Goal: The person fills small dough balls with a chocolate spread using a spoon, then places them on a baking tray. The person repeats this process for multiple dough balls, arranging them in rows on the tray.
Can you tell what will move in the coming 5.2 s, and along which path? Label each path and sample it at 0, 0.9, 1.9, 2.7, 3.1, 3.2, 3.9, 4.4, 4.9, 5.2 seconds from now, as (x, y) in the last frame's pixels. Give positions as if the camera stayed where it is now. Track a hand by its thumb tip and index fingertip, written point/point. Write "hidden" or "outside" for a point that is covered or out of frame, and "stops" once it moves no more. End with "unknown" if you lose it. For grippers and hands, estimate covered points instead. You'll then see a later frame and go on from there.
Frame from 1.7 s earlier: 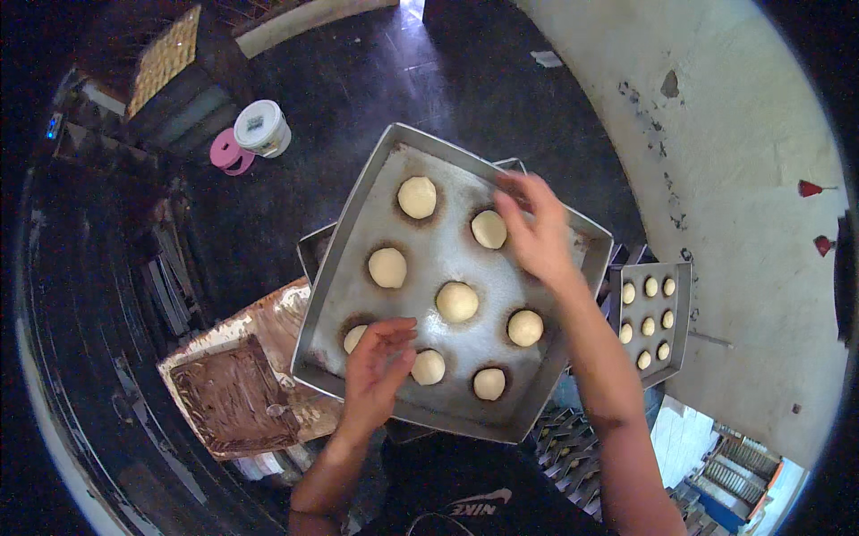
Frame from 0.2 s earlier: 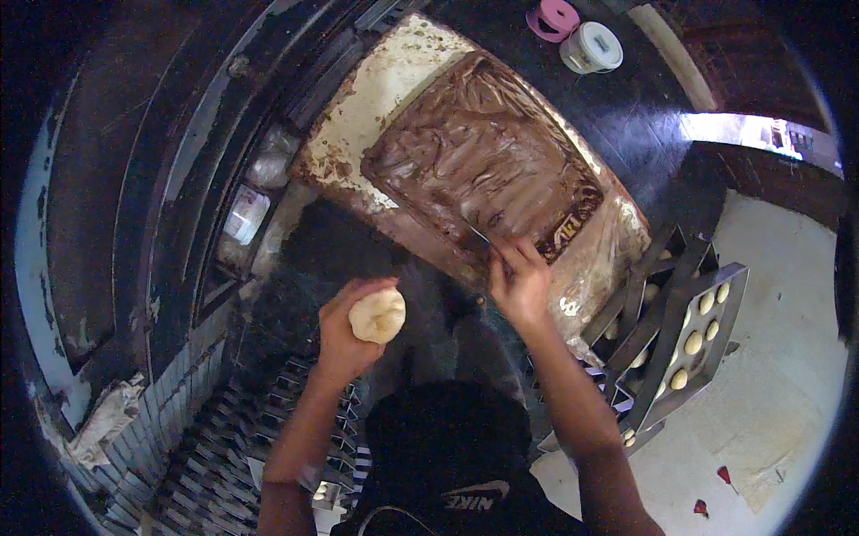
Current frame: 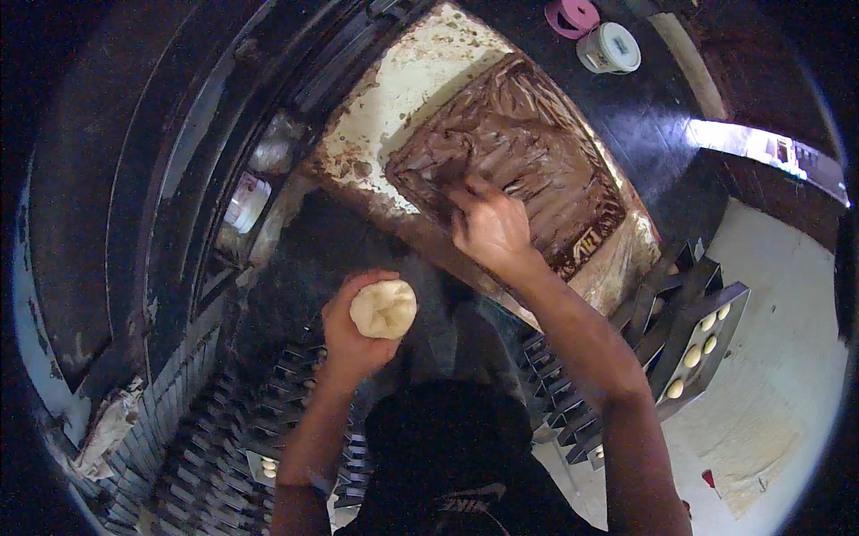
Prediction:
metal spoon: (456, 192) (477, 280) (575, 285) stops
pale dough ball: (384, 308) (424, 290) (641, 480) outside outside outside outside outside outside outside
left hand: (413, 314)/(390, 276) (466, 308)/(447, 254) (629, 464)/(649, 458) outside/(608, 535) outside outside (604, 531)/(616, 533) (610, 531)/(622, 534) (621, 529)/(633, 530) (619, 528)/(628, 530)
right hand: (467, 208)/(453, 184) (520, 295)/(515, 289) (626, 488)/(638, 483) outside outside/(604, 520) outside/(613, 520) (619, 535)/(627, 528) (629, 531)/(636, 525) outside/(640, 529) outside/(641, 529)

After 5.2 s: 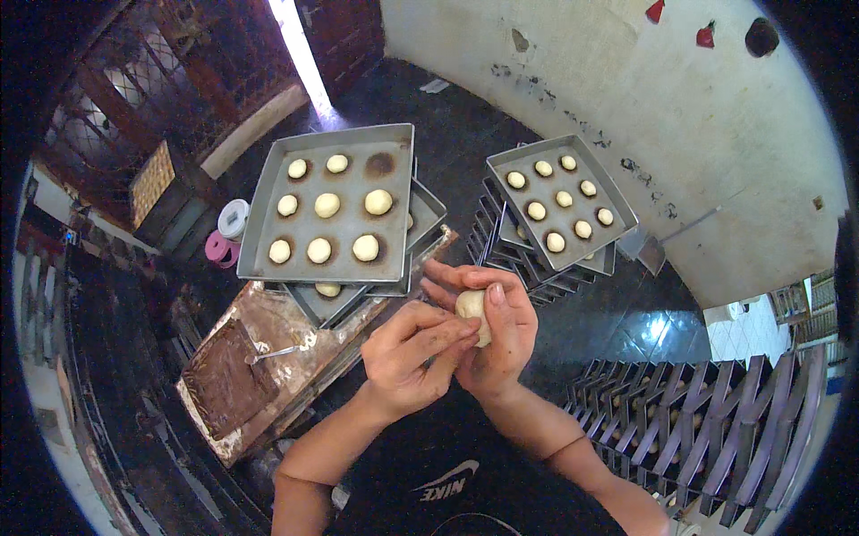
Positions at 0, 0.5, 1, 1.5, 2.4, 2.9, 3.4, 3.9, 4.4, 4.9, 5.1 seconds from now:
metal spoon: (275, 352) (275, 352) (275, 352) (275, 352) (275, 352) (275, 352) (275, 352) (275, 352) (275, 352) (262, 391) (258, 392)
pale dough ball: (474, 315) (508, 304) (444, 243) (395, 175) hidden hidden (382, 147) stops
pale dough ball: (378, 201) (378, 201) (378, 201) (378, 201) (378, 201) (378, 201) (378, 201) (376, 295) (320, 401) (271, 463) (265, 461)
left hand: (468, 336)/(466, 317) (516, 309)/(503, 243) (423, 224)/(445, 199) (318, 204)/(326, 199) (381, 186)/(379, 157) (352, 166)/(362, 170) (322, 235)/(320, 221) (348, 273)/(350, 284) (321, 397)/(303, 389) (260, 456)/(247, 449) (254, 457)/(242, 450)
right hand: (499, 298)/(466, 281) (521, 277)/(500, 277) (465, 212)/(438, 220) (377, 164)/(382, 164) (414, 120)/(413, 124) (358, 172)/(351, 152) (365, 166)/(368, 147) (365, 281)/(366, 285) (312, 376)/(313, 358) (268, 384)/(262, 382) (265, 393)/(259, 391)

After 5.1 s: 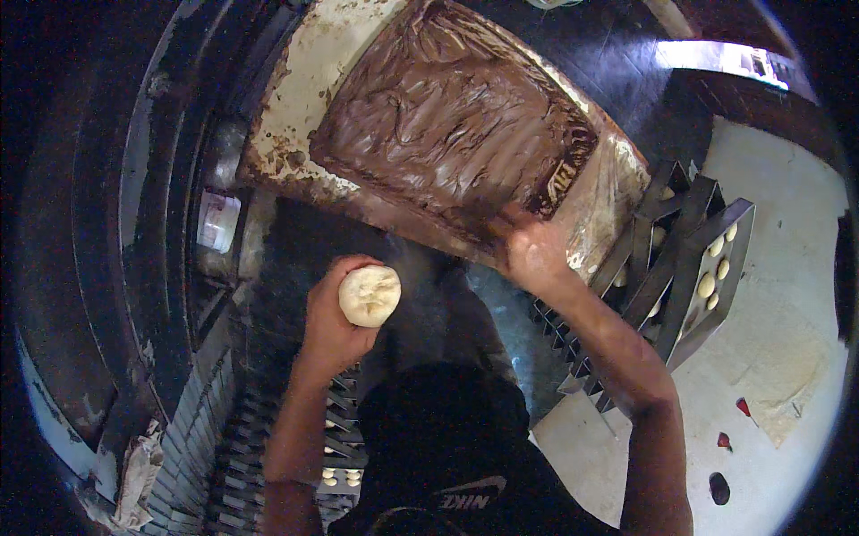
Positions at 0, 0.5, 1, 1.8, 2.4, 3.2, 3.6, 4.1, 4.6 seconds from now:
metal spoon: (494, 222) (438, 200) (470, 251) (561, 237) stops
pale dough ball: (369, 295) (326, 279) (406, 259) (653, 403) (618, 455) (594, 524) (617, 508) (634, 502) (642, 482)
left hand: (391, 305)/(375, 265) (365, 273)/(329, 239) (458, 284)/(429, 226) (658, 401)/(687, 387) (613, 456)/(643, 447) (606, 516)/(643, 514) (628, 512)/(623, 503) (628, 516)/(665, 494) (642, 484)/(668, 464)
right hand: (505, 244)/(495, 224) (452, 217)/(447, 203) (499, 258)/(502, 257) (666, 411)/(675, 404) (614, 478)/(627, 479) outside/(616, 533) (619, 502)/(636, 478) (636, 504)/(648, 497) (647, 480)/(652, 476)

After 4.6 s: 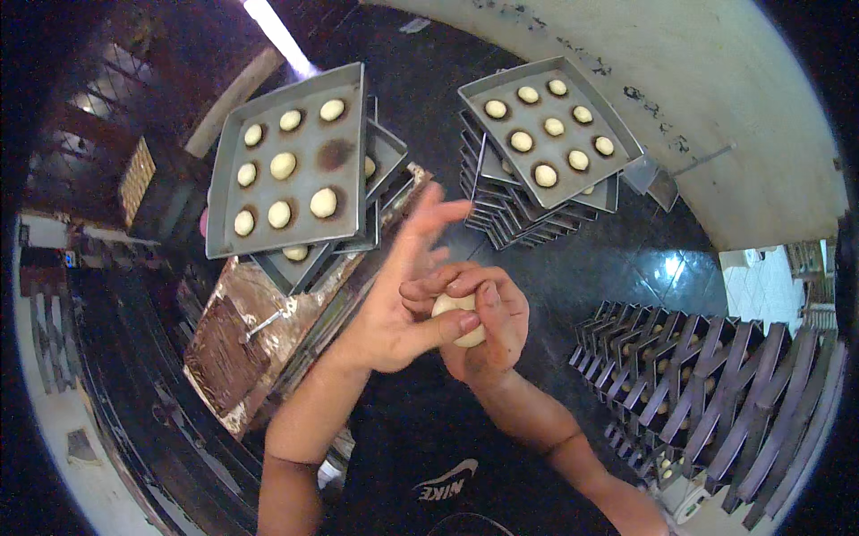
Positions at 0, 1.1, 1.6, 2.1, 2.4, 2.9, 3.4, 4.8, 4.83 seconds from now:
metal spoon: (262, 326) (262, 326) (262, 326) (262, 326) (258, 336) (243, 385) (205, 432) (250, 326) (250, 326)
pale dough ball: (460, 319) hidden (327, 149) stops
pale dough ball: (282, 165) (282, 165) (268, 287) (277, 384) (269, 426) (249, 438) (220, 430) (206, 385) (213, 392)
left hand: (468, 319)/(449, 215) (244, 207)/(248, 197) (244, 275)/(253, 285) (279, 378)/(264, 370) (273, 422)/(256, 414) (253, 435)/(237, 429) (219, 424)/(210, 422) (224, 379)/(193, 349) (228, 384)/(199, 352)
right hand: (483, 289)/(448, 286) (308, 162)/(322, 143) (247, 275)/(260, 280) (280, 341)/(270, 322) (270, 339)/(262, 336) (248, 379)/(245, 381) (208, 421)/(205, 423) (203, 402)/(193, 395) (210, 405)/(198, 401)

